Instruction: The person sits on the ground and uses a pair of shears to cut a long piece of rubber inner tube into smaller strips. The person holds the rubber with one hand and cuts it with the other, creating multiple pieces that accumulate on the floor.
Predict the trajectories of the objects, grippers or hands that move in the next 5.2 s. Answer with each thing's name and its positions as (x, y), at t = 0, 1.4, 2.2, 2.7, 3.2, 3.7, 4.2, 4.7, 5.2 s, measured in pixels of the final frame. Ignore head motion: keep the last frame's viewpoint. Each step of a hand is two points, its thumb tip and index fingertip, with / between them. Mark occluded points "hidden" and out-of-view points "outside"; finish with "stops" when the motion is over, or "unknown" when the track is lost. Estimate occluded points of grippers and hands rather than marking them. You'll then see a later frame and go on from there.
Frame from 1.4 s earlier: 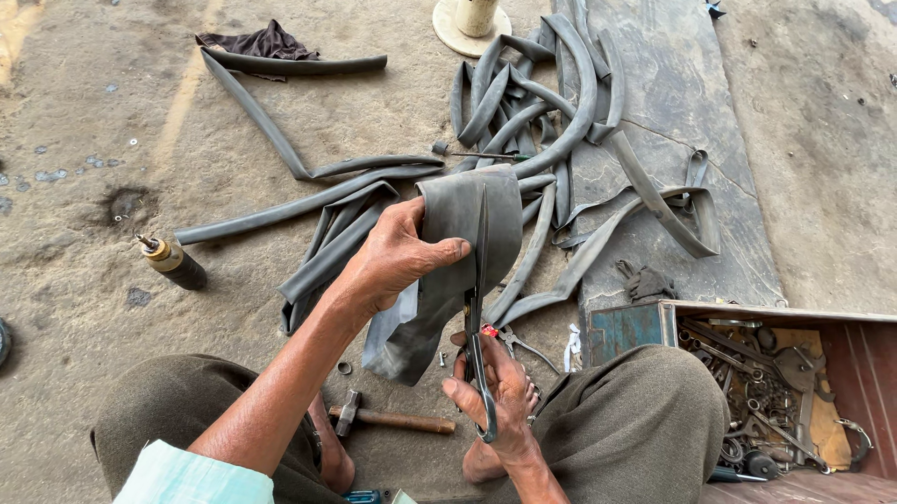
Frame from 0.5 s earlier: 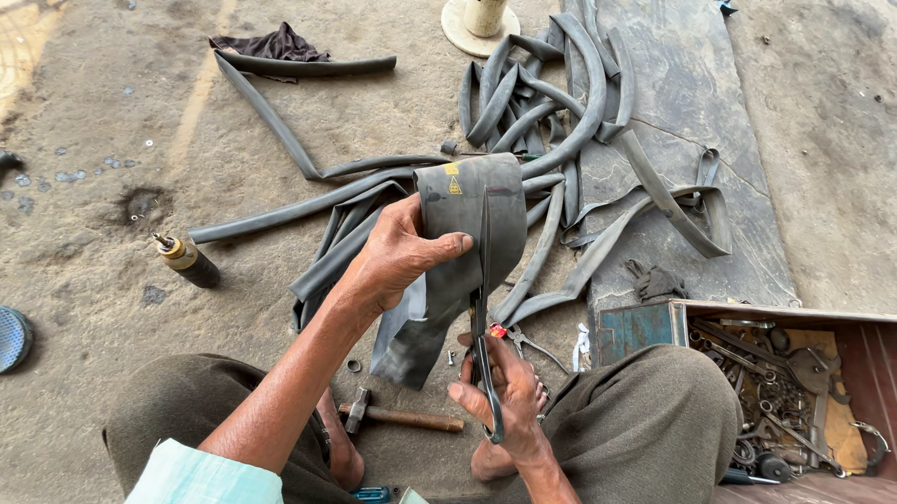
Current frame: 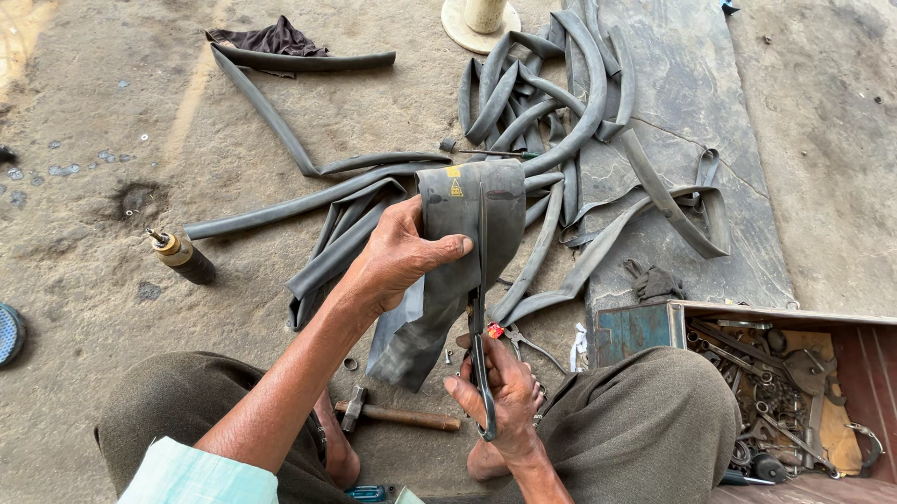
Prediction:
left hand: (469, 246)/(470, 208) (459, 226)/(468, 207) (475, 249)/(475, 219) (474, 249)/(474, 216) (459, 216)/(466, 205) (471, 236)/(475, 198) (471, 239)/(473, 205) (467, 231)/(471, 199) (471, 240)/(471, 203)

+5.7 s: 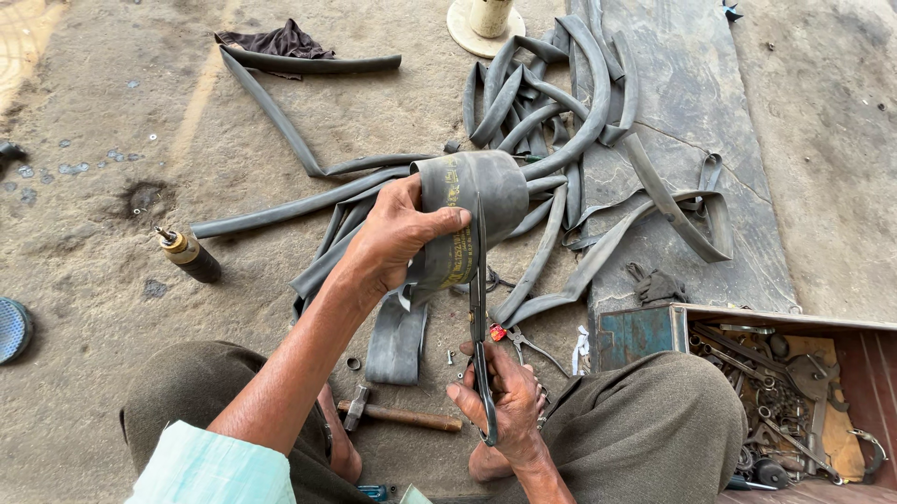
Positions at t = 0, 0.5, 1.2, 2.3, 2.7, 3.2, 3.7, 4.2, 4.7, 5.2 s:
left hand: (469, 219)/(472, 192) (477, 236)/(479, 201) (475, 223)/(476, 192) (470, 218)/(472, 199) (478, 236)/(481, 209) (475, 237)/(477, 211) (472, 229)/(478, 196) (474, 236)/(481, 200) (466, 216)/(470, 195) (474, 233)/(474, 208)

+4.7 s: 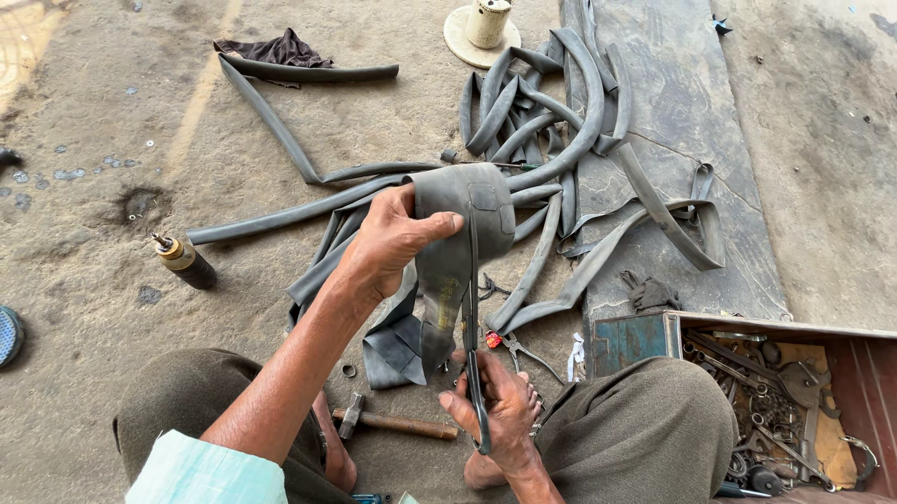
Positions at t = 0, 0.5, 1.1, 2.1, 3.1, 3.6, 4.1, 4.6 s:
large metal shears: (472, 322) (477, 310) (466, 323) (474, 306) (473, 308) (477, 309) (471, 307) (480, 306)
left hand: (460, 222)/(464, 200) (468, 239)/(468, 214) (448, 213)/(448, 199) (461, 235)/(462, 213) (457, 227)/(451, 188) (459, 231)/(456, 184) (456, 232)/(455, 189) (470, 257)/(471, 218)
right hand: (444, 395)/(456, 355) (452, 382)/(461, 340) (442, 392)/(457, 353) (450, 384)/(458, 339) (453, 385)/(461, 339) (454, 385)/(462, 339) (444, 387)/(457, 348) (452, 377)/(462, 338)

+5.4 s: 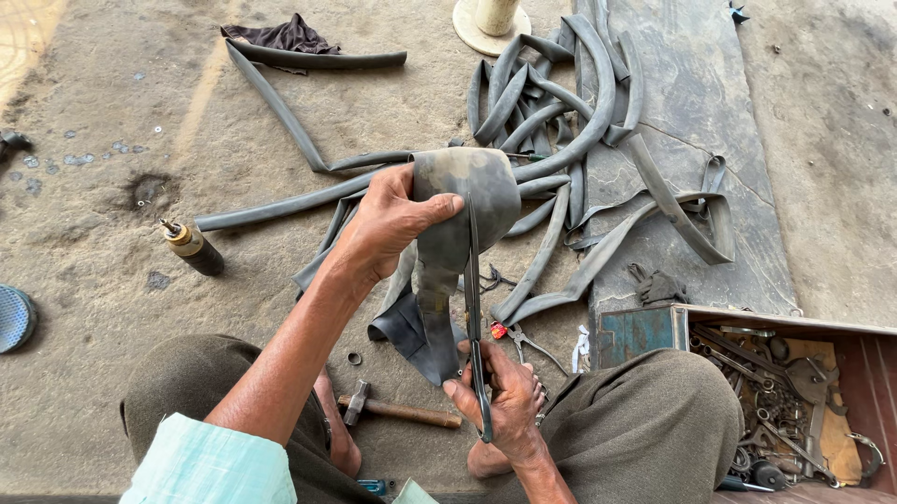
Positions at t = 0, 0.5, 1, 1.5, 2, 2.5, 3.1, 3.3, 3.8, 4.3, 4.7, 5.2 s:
left hand: (462, 203)/(467, 186) (473, 219)/(478, 191) (465, 214)/(470, 194) (469, 221)/(473, 189) (471, 226)/(472, 189) (460, 205)/(461, 181) (474, 232)/(477, 197) (473, 231)/(475, 199) (460, 209)/(465, 176) (468, 224)/(472, 185) (462, 206)/(462, 183) (464, 212)/(467, 187)

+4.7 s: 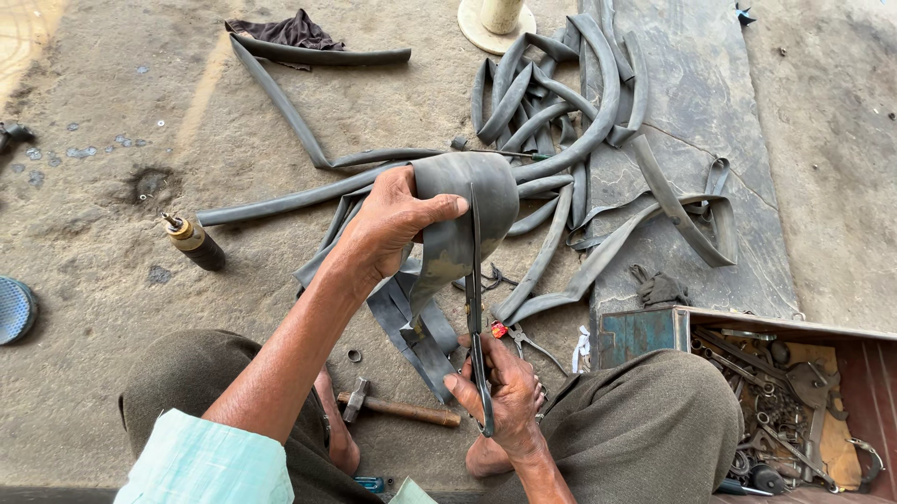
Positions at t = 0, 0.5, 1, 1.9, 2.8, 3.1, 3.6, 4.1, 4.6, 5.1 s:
wide gray rubber inner tube with yellow lettering: (453, 238) (459, 241) (452, 238) (461, 245) (463, 246) (461, 246) (459, 235) (468, 242) (456, 241) (471, 249)
left hand: (466, 208)/(467, 185) (469, 214)/(471, 188) (463, 208)/(464, 190) (472, 224)/(477, 194) (475, 224)/(478, 196) (474, 226)/(477, 196) (468, 203)/(472, 177) (477, 218)/(480, 189) (467, 202)/(468, 189) (484, 230)/(485, 191)

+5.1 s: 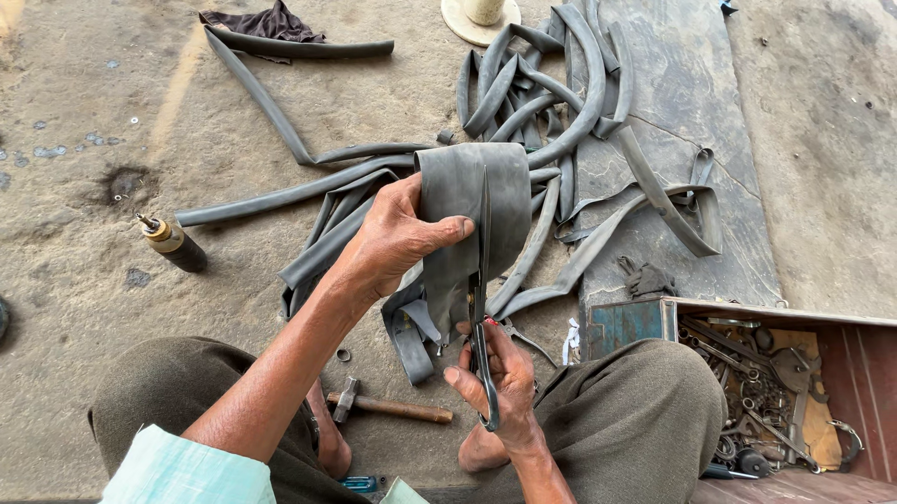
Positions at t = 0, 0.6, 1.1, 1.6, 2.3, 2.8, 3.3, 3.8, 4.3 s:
wide gray rubber inner tube with yellow lettering: (458, 248) (455, 251) (453, 242) (453, 245) (454, 244) (453, 248) (449, 235) (454, 242) (446, 232)
left hand: (471, 228)/(472, 188) (468, 231)/(470, 197) (466, 216)/(470, 190) (466, 222)/(470, 197) (464, 220)/(464, 190) (467, 228)/(472, 199) (458, 200)/(462, 180) (468, 219)/(472, 197) (451, 193)/(451, 178)

